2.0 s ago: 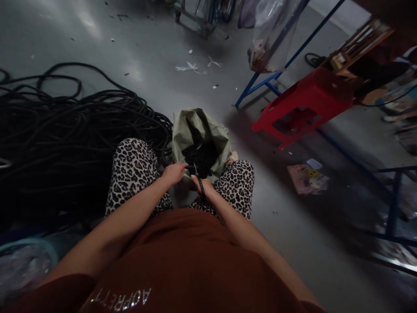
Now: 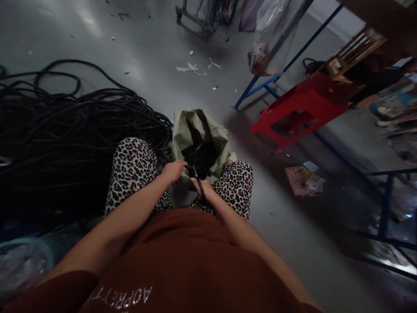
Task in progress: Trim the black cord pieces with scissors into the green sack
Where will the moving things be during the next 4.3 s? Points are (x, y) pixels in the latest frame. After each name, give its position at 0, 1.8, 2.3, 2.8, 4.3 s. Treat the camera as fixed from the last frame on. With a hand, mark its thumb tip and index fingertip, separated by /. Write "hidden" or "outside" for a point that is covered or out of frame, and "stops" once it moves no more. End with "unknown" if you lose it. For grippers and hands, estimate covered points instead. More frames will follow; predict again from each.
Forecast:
black cord piece: (189, 166) (193, 179) (191, 175) (191, 175) (185, 169)
left hand: (184, 168)/(187, 166) (190, 179)/(191, 178) (190, 176)/(190, 174) (188, 176)/(186, 181) (184, 170)/(185, 168)

